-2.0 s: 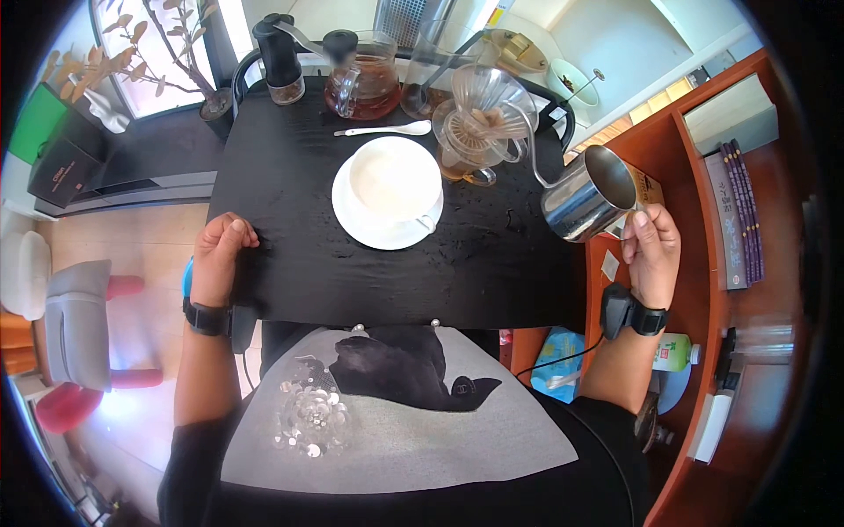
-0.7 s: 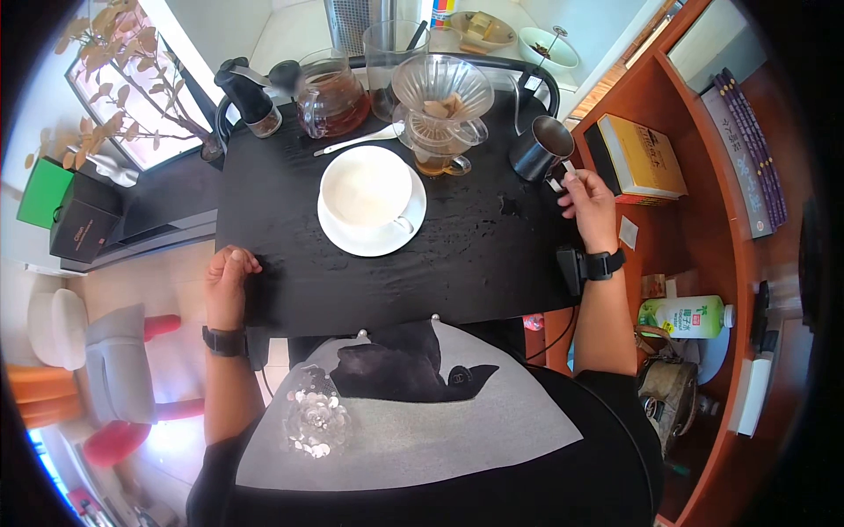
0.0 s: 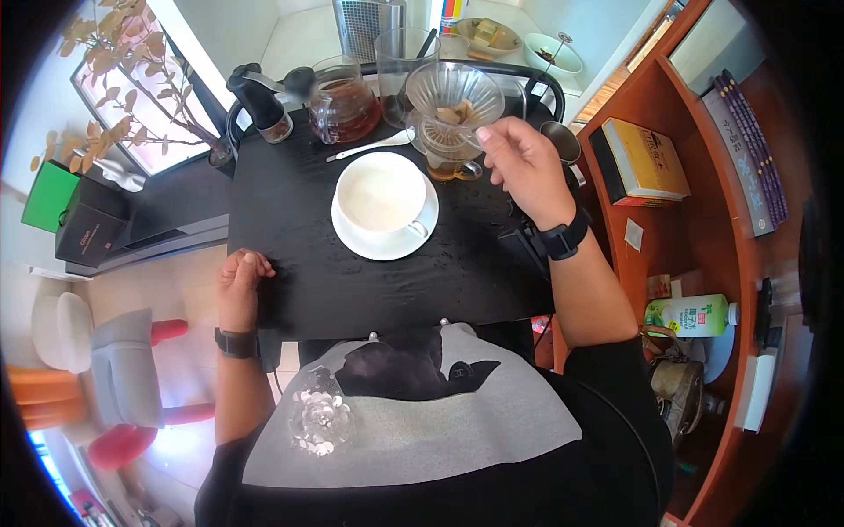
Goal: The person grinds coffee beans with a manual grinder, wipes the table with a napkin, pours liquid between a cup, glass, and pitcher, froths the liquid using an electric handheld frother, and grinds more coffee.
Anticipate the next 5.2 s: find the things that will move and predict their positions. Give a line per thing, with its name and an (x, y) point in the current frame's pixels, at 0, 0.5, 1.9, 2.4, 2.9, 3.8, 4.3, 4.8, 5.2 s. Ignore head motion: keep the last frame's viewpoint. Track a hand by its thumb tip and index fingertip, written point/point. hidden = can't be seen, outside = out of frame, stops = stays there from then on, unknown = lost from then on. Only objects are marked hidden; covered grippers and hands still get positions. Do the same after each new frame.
clear cone coffee dripper: (454, 108) (468, 72) (484, 89) (483, 89) (482, 90) (489, 74) (478, 85) stops
right hand: (481, 135)/(486, 144) (526, 97)/(511, 111) (541, 115)/(524, 131) unknown

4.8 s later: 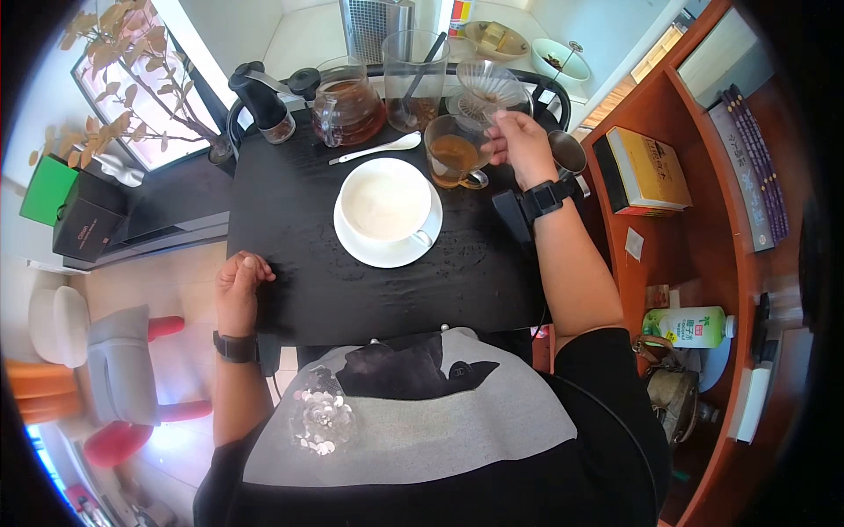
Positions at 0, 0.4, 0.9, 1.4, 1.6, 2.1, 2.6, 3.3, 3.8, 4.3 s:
left hand: (250, 256)/(254, 279) (250, 256)/(257, 277) (251, 255)/(259, 273) (265, 265)/(269, 283) (261, 265)/(268, 281) (260, 264)/(266, 276) stops
right hand: (499, 110)/(492, 121) (537, 140)/(530, 133) (621, 230)/(610, 235) (606, 240)/(595, 246) (606, 241)/(595, 247) (603, 232)/(594, 226) (583, 188)/(574, 184) (528, 188)/(525, 174) (475, 174)/(467, 183) (483, 171)/(472, 183)

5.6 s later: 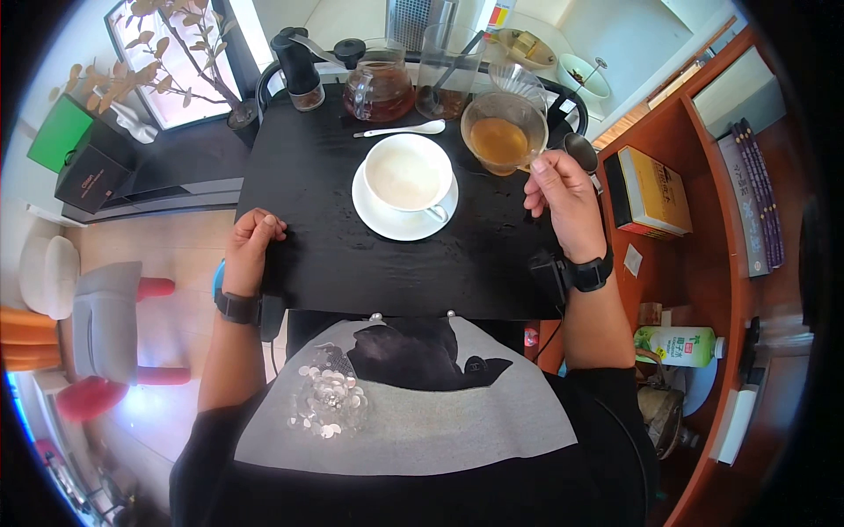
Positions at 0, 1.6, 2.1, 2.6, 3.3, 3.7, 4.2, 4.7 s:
clear glass mug: (504, 133) (452, 135) (449, 134) (448, 136) (446, 138) (441, 140) (428, 132) (442, 116)
right hand: (538, 161)/(530, 170) (489, 158)/(497, 162) (486, 158)/(497, 157) (482, 163)/(493, 153) (482, 164)/(495, 154) (477, 165)/(491, 156) (471, 167)/(473, 155) (489, 148)/(499, 143)

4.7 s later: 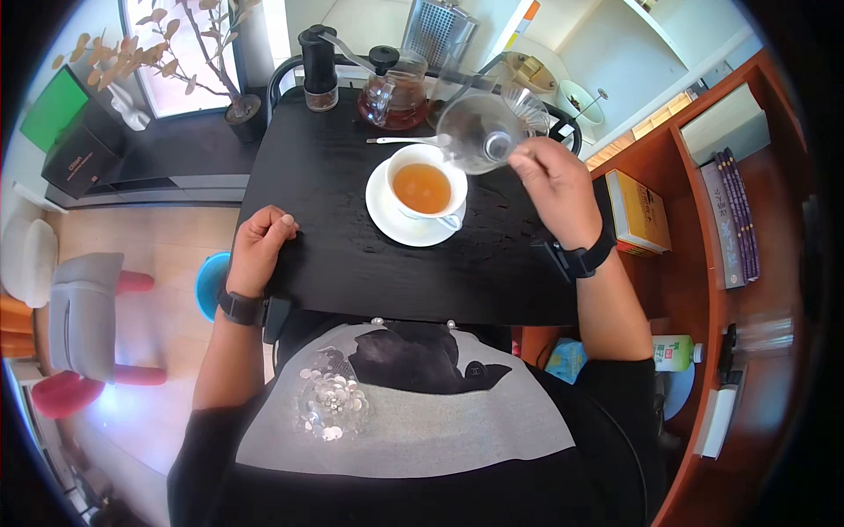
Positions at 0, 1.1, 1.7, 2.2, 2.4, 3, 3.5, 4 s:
clear glass mug: (480, 133) (502, 144) stops
white teacup: (426, 183) (426, 183) (425, 184) (422, 183) (423, 184) (435, 189) (479, 192) (545, 204)
right hand: (512, 166)/(520, 162) (514, 166)/(505, 167) (459, 229)/(461, 221) (453, 225)/(443, 229) (449, 226)/(441, 230) (470, 222)/(462, 231) (513, 229)/(504, 236) (575, 244)/(564, 248)

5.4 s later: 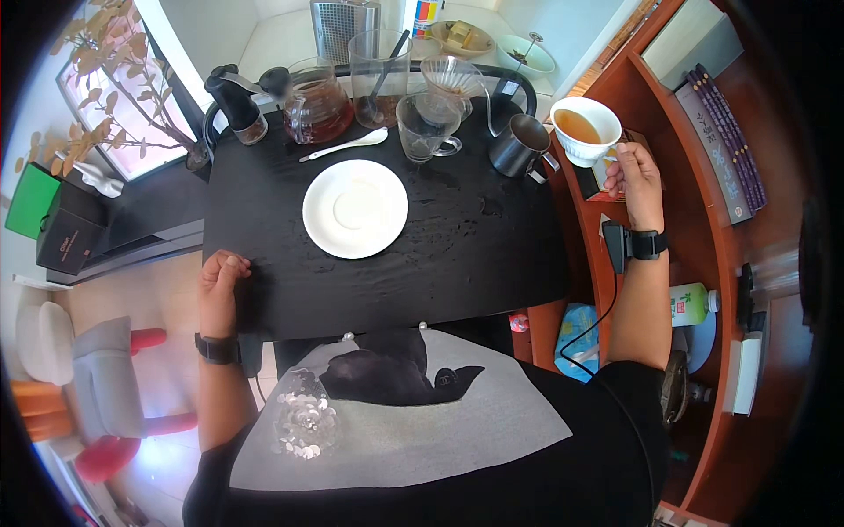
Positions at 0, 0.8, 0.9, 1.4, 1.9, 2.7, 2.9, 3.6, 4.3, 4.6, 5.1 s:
white teacup: (584, 130) (570, 130) (570, 130) (566, 124) (563, 121) (560, 117) (567, 121) (478, 176) (354, 186) (357, 185) (535, 148)
right hand: (622, 146)/(614, 153) (605, 139)/(602, 150) (605, 138)/(601, 149) (600, 134)/(599, 144) (594, 133)/(598, 134) (591, 136)/(596, 133) (599, 137)/(597, 144) (536, 196)/(525, 206) (401, 208)/(396, 221) (407, 208)/(402, 220) (587, 174)/(574, 180)

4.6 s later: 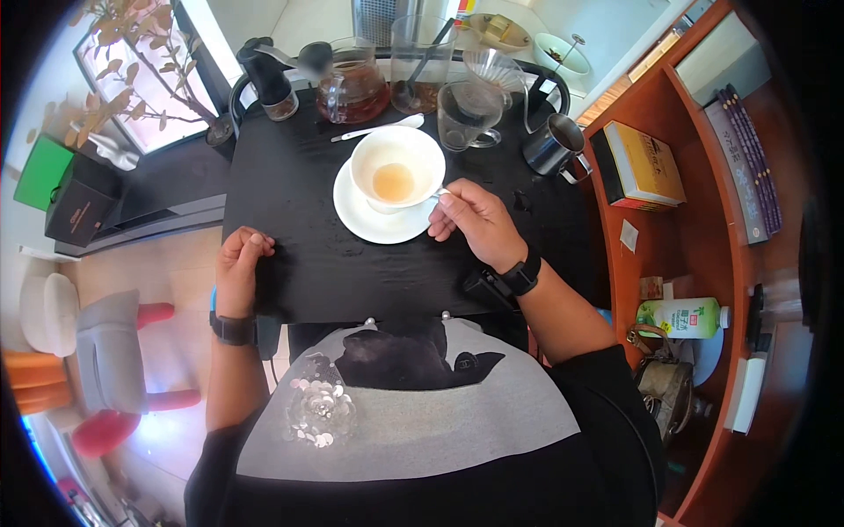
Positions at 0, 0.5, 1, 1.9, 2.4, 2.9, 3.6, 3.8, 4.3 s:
white teacup: (397, 169) (576, 149) (613, 128) (597, 121) (605, 132) (593, 147) (394, 176) (413, 176) (453, 176)
white saucer: (386, 196) (386, 196) (386, 196) (386, 196) (386, 196) (386, 196) (386, 196) (396, 194) (436, 191)
left hand: (258, 236)/(262, 252) (258, 236)/(262, 253) (258, 236)/(263, 252) (257, 235)/(262, 252) (257, 235)/(263, 252) (256, 235)/(262, 250) (325, 212)/(327, 188) (342, 212)/(347, 195) (384, 206)/(388, 193)
right hand: (447, 197)/(440, 208) (623, 180)/(610, 185) (637, 154)/(632, 160) (613, 150)/(618, 147) (633, 161)/(625, 166) (634, 188)/(620, 193) (442, 194)/(435, 208) (455, 199)/(446, 210) (494, 208)/(484, 217)

